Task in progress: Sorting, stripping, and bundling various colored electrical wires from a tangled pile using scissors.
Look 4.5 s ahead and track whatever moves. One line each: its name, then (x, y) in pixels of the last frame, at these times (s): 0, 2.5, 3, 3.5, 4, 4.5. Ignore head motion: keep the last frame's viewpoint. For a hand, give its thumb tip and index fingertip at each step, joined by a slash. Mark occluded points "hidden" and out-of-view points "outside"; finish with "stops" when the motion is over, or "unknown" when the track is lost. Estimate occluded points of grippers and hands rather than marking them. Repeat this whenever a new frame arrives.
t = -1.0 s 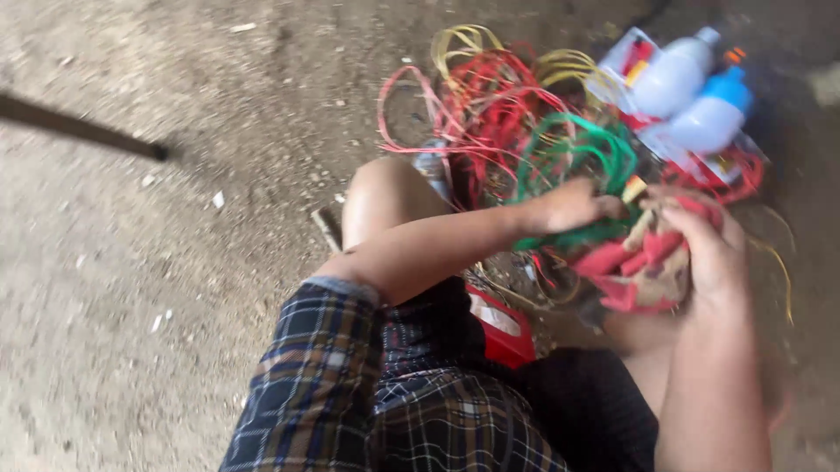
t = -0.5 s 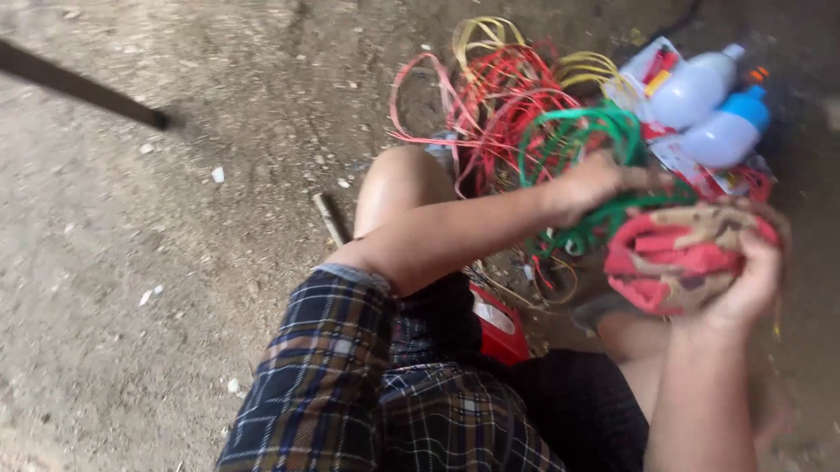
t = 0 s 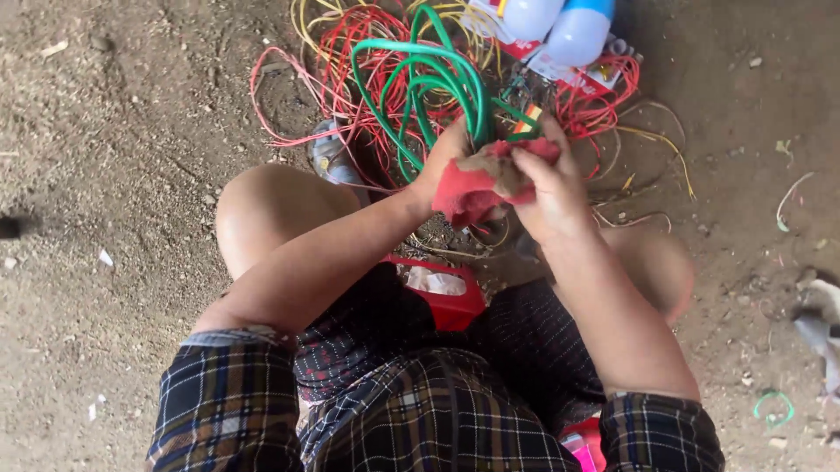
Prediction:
green cable coil with pink end: (430, 92) hidden hidden (359, 89) (478, 119) (474, 124)
red and tan cloth: (488, 180) (495, 301) (643, 213) (668, 194) (591, 161) (554, 152)
right hand: (514, 145)/(545, 108) (488, 309)/(487, 301) (644, 221)/(658, 189) (671, 160)/(697, 123) (633, 144)/(629, 105) (579, 139)/(586, 96)

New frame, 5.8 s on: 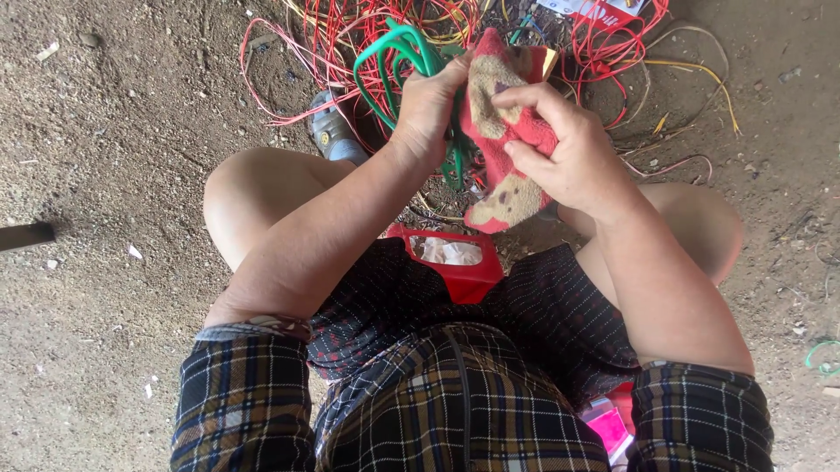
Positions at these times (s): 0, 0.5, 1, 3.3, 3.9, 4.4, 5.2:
green cable coil with pink end: (417, 81) (418, 58) (382, 58) (327, 20) outside outside (408, 32)
red and tan cloth: (507, 131) (507, 185) (487, 136) (484, 194) (504, 208) (602, 185) (505, 155)
left hand: (478, 54)/(482, 65) (458, 22)/(462, 46) (458, 36)/(454, 39) outside outside outside (482, 128)/(462, 108)
right hand: (510, 142)/(496, 104) (519, 204)/(498, 192) (479, 163)/(524, 52) (472, 204)/(462, 166) (500, 203)/(481, 184) (576, 162)/(579, 157) (521, 112)/(534, 68)

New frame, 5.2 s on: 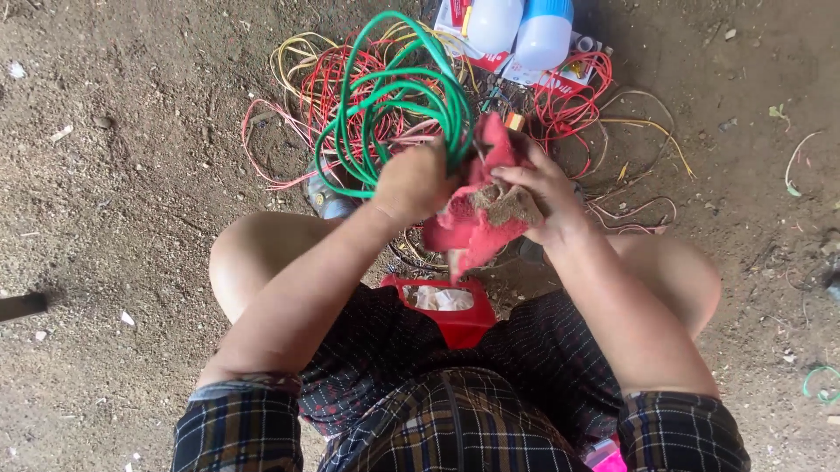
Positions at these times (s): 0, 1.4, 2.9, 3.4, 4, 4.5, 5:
green cable coil with pink end: (394, 108) (361, 94) (462, 228) (514, 129) (525, 150) (538, 142) (535, 150)
red and tan cloth: (483, 203) (486, 229) hidden hidden hidden hidden hidden
left hand: (461, 182)/(443, 166) (416, 106)/(401, 85) (449, 269)/(459, 249) (519, 267)/(512, 160) (534, 271)/(521, 189) (534, 233)/(524, 205) (512, 281)/(506, 232)
right hand: (493, 167)/(500, 131) (515, 241)/(476, 221) (469, 229)/(473, 193) (544, 134)/(558, 125) (532, 150)/(548, 165) (533, 181)/(505, 117) (533, 140)/(529, 140)

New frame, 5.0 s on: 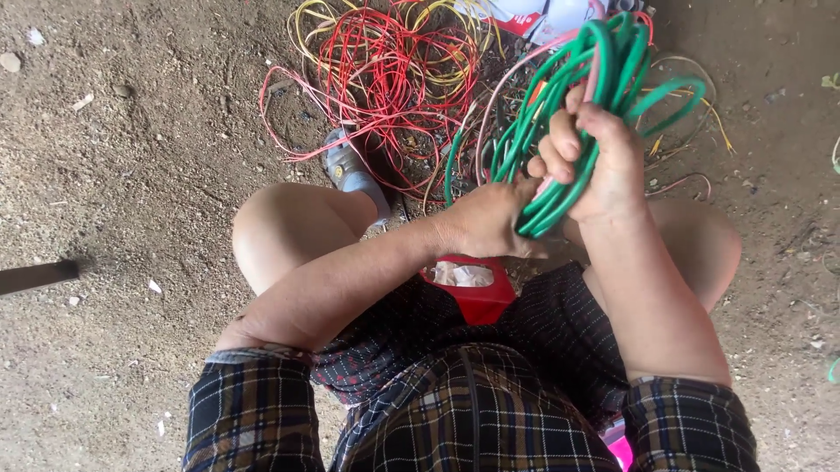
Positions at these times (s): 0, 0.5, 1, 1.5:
green cable coil with pink end: (577, 121) (498, 114) (360, 65) (417, 112)
left hand: (543, 260)/(538, 209) (523, 169)/(518, 156) (381, 39)/(378, 46) (439, 165)/(431, 163)
right hand: (578, 109)/(574, 109) (571, 119)/(588, 75) (578, 209)/(570, 149) (600, 205)/(593, 146)

